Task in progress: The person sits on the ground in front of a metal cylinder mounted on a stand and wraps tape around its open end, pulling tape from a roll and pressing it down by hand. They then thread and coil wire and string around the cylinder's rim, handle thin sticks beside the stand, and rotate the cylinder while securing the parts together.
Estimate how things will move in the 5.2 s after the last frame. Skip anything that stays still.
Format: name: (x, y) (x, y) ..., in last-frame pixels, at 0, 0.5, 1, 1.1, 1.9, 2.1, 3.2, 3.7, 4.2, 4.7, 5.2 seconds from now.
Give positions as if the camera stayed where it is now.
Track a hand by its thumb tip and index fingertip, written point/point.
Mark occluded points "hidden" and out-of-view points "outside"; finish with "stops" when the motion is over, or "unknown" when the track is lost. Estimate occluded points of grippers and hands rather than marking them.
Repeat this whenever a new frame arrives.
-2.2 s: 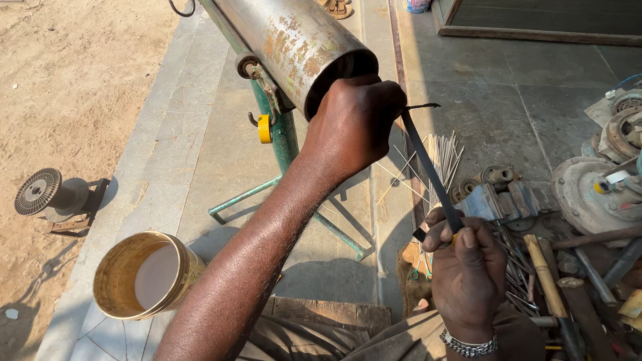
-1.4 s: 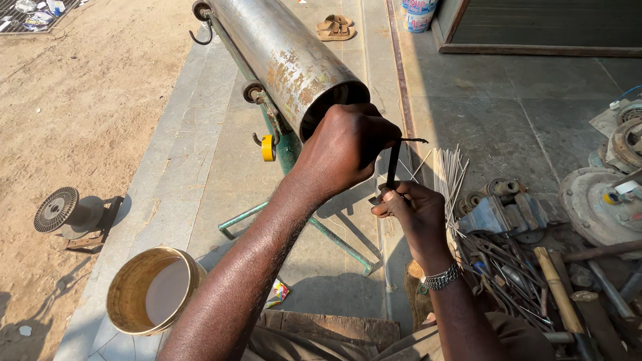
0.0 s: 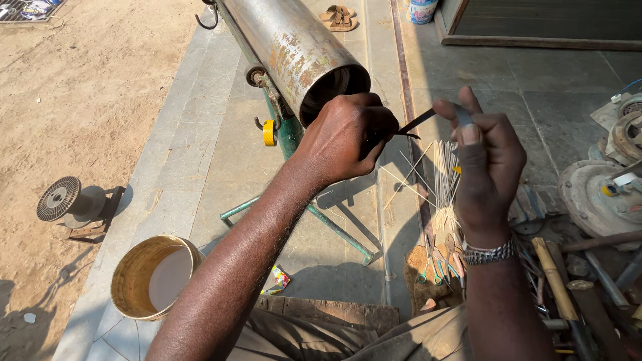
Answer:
black and yellow tape strip: (459, 125) (413, 137) (446, 189) (466, 152) (434, 181) (425, 121) (390, 148) (398, 134) (391, 180) (442, 97) (372, 151)
thin wire with black taped tip: (406, 134) (405, 138) (408, 122) (408, 131) (395, 134) (396, 136) (384, 133) (391, 128) (394, 119) (396, 130) hidden
left hand: (381, 139)/(391, 131) (389, 138)/(402, 128) (386, 127)/(393, 117) (378, 136)/(393, 128) (377, 135)/(379, 128) (375, 137)/(381, 129) (371, 133)/(379, 127) (388, 135)/(391, 123) (385, 124)/(388, 115) (389, 134)/(392, 126) (385, 126)/(388, 117)
right hand: (467, 129)/(453, 139) (402, 164)/(411, 127) (454, 201)/(439, 204) (468, 154)/(456, 159) (451, 177)/(437, 186) (438, 108)/(422, 113) (402, 151)/(394, 135) (404, 133)/(405, 128) (393, 173)/(385, 176) (436, 104)/(434, 111) (397, 136)/(396, 122)

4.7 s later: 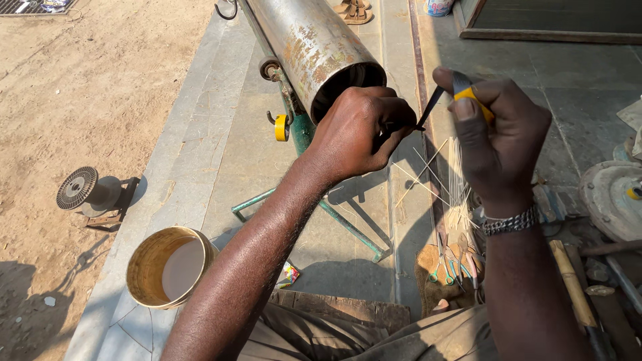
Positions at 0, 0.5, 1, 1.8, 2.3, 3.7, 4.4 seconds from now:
black and yellow tape strip: (464, 93) (387, 148) (393, 151) (458, 129) (409, 113) (456, 95) (428, 179)
thin wire with black taped tip: (413, 127) hidden hidden (409, 127) (387, 118) (410, 120) (418, 104)
left hand: (406, 131)/(410, 123) (402, 122)/(406, 114) (385, 134)/(402, 121) (398, 127)/(405, 118) (391, 119)/(395, 115) (397, 113)/(405, 109) (406, 96)/(411, 93)
right hand: (458, 100)/(455, 108) (414, 133)/(413, 118) (408, 127)/(405, 128) (469, 133)/(454, 135) (408, 134)/(411, 118) (468, 91)/(460, 96) (439, 187)/(429, 194)

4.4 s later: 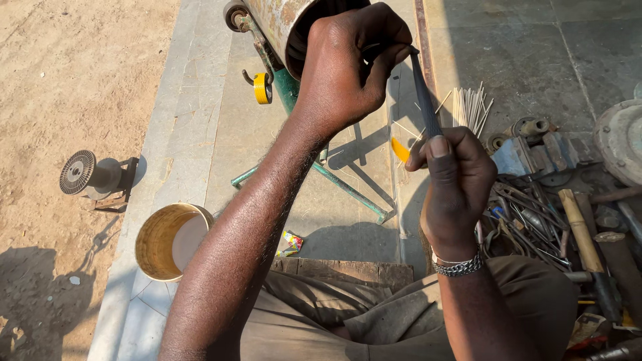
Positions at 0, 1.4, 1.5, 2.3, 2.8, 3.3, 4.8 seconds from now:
black and yellow tape strip: (426, 135) (403, 78) (387, 103) (416, 92) (465, 17) (440, 49) (428, 79)
thin wire with black taped tip: (411, 50) (412, 55) (411, 55) (432, 28) (441, 9) (447, 34) hidden
left hand: (397, 41)/(403, 38) (401, 50)/(404, 49) (394, 54)/(400, 51) (431, 33)/(420, 24) (437, 30)/(433, 18) (415, 47)/(426, 27) (425, 53)/(423, 37)
right hand: (438, 143)/(428, 152) (418, 74)/(419, 58) (414, 75)/(417, 60) (409, 96)/(414, 99) (486, 14)/(457, 6) (453, 37)/(454, 39) (442, 40)/(439, 49)

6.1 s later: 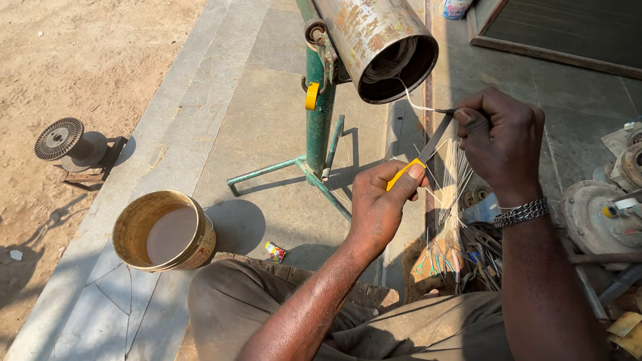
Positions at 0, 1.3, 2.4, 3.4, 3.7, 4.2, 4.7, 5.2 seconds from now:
black and yellow tape strip: (413, 167) (429, 124) (404, 161) (421, 104) (418, 166) (381, 175) (411, 143) (443, 107)
thin wire with black taped tip: (441, 110) (437, 115) (451, 114) (432, 123) (439, 116) (435, 121) (431, 124) hidden
left hand: (419, 170)/(423, 186) (427, 122)/(431, 105) (408, 153)/(413, 164) (421, 144)/(420, 126) (431, 138)/(428, 135) (385, 165)/(386, 175) (446, 83)/(446, 79) (449, 85)/(452, 75)
right hand: (456, 106)/(461, 116) (449, 125)/(452, 115) (471, 121)/(469, 123) (434, 129)/(438, 126) (444, 126)/(438, 122) (446, 124)/(449, 121) (440, 130)/(439, 120) (427, 120)/(436, 109)

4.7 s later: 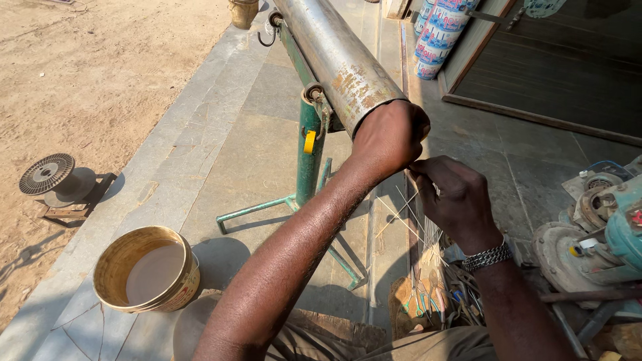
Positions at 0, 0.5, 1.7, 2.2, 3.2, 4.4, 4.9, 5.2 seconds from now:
black and yellow tape strip: (392, 184) (418, 153) (386, 186) (387, 260) (412, 267) stops
thin wire with black taped tip: (409, 167) hidden (423, 149) (427, 144) (426, 163) (434, 148) (418, 155) (410, 160)
left hand: (420, 133)/(420, 129) (422, 135)/(424, 127) (398, 159)/(398, 151) (397, 144)/(401, 141) (407, 166)/(405, 151) (423, 151)/(421, 149) (402, 158)/(409, 152) (393, 162)/(395, 154)
right hand: (417, 173)/(415, 164) (406, 164)/(413, 154) (407, 158)/(399, 164) (368, 237)/(368, 239) (436, 201)/(425, 177) (440, 152)/(443, 153) (417, 158)/(423, 153) (410, 161)/(413, 155)

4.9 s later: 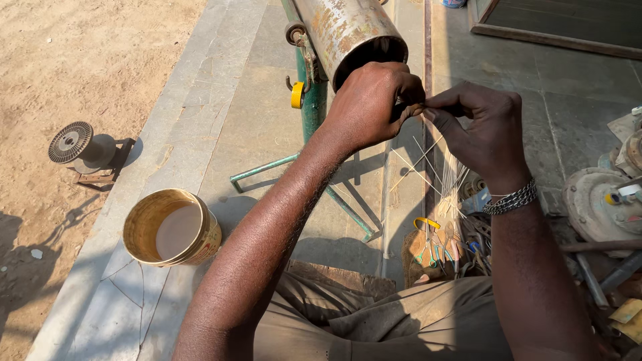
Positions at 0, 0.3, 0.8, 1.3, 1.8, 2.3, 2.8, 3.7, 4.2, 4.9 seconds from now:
thin wire with black taped tip: (423, 105) (416, 111) (411, 109) (388, 123) (388, 123) (411, 117) (429, 116) (432, 99) stops
black tape roll: (379, 76) (379, 76) (379, 76) (379, 76) (396, 47) (407, 133) (415, 139) (456, 109) (459, 116) (461, 113)
left hand: (407, 109)/(416, 102) (398, 114)/(400, 105) (383, 109)/(400, 99) (362, 122)/(386, 76) (353, 130)/(374, 89) (381, 131)/(397, 121) (394, 131)/(405, 123) (399, 105)/(408, 102) (406, 103)/(417, 98) (409, 109)/(413, 93)
right hand: (423, 108)/(431, 102) (417, 112)/(420, 105) (430, 115)/(420, 117) (405, 97)/(396, 93) (360, 69)/(380, 38) (384, 152)/(410, 121) (397, 157)/(423, 130) (454, 127)/(461, 92) (461, 133)/(465, 100) (456, 130)/(465, 91)

